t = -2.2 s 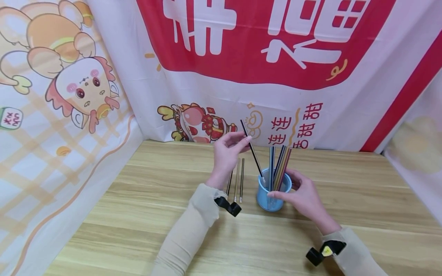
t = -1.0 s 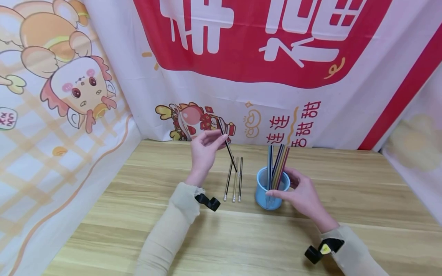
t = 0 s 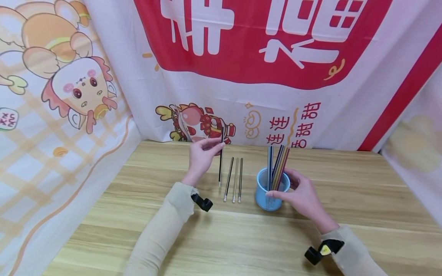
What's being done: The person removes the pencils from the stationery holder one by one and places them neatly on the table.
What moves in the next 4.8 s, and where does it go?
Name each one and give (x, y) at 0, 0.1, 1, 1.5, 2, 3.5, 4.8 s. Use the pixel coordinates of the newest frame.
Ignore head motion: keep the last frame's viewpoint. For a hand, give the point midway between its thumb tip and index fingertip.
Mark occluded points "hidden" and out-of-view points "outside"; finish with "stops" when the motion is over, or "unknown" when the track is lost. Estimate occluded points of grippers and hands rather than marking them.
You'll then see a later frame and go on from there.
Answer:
black pencil: (221, 163) (220, 164) (223, 169) (221, 174) (222, 177) (223, 178) hidden
left hand: (220, 141) (220, 142) (223, 153) (222, 159) (222, 163) (222, 161) (255, 155)

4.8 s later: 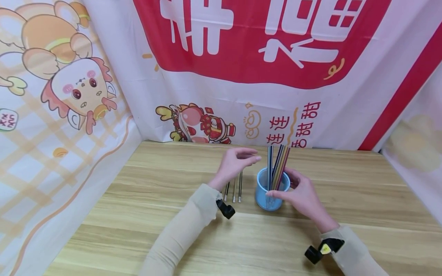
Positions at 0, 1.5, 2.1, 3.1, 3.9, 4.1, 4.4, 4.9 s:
teal pencil: (269, 169) (269, 169) (267, 168) (262, 160) (245, 143) (239, 141) (232, 141) (225, 144)
left hand: (255, 155) (266, 159) (264, 158) (257, 145) (235, 127) (230, 126) (223, 125) (217, 129)

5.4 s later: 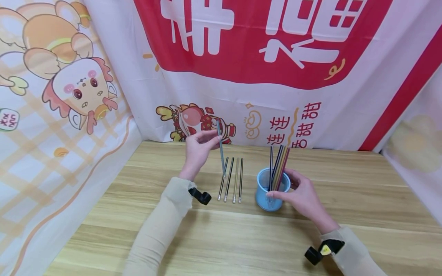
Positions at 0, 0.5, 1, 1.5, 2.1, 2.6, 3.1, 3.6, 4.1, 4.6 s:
teal pencil: (222, 150) (218, 155) (216, 162) (214, 170) (216, 174) stops
left hand: (216, 134) (214, 137) (215, 145) (217, 155) (218, 161) (218, 162) (218, 163) (217, 154) (224, 145) (239, 149)

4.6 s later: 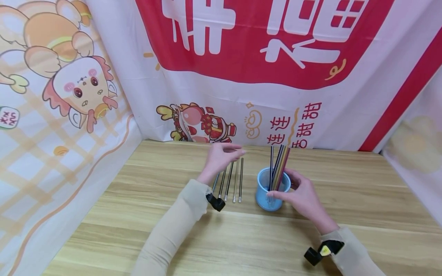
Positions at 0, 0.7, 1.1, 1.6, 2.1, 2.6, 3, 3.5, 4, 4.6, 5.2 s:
dark striped pencil: (271, 169) (271, 169) (271, 169) (271, 169) (271, 170) (271, 170) (270, 168) (264, 161) (258, 152) (243, 141) (227, 142)
left hand: (239, 149) (254, 152) (260, 154) (267, 158) (268, 159) (269, 160) (267, 156) (260, 146) (251, 137) (235, 125) (220, 127)

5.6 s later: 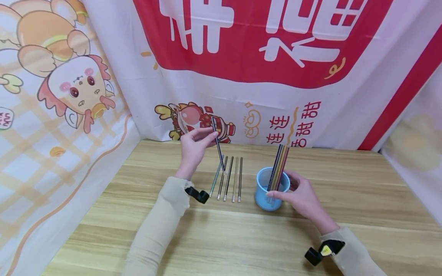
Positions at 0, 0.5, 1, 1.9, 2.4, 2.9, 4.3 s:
dark striped pencil: (218, 145) (212, 149) (209, 154) (209, 171) stops
left hand: (212, 130) (208, 132) (209, 137) (211, 156) (212, 160) (212, 161) (233, 145)

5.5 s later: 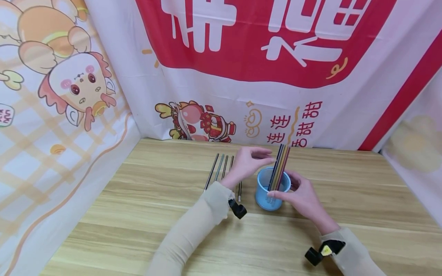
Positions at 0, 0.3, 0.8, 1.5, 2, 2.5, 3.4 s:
dark blue pencil: (276, 167) (275, 168) (275, 168) (272, 165) (265, 159) (260, 153) (236, 143)
left hand: (270, 156) (273, 157) (274, 157) (271, 152) (262, 143) (252, 135) (228, 125)

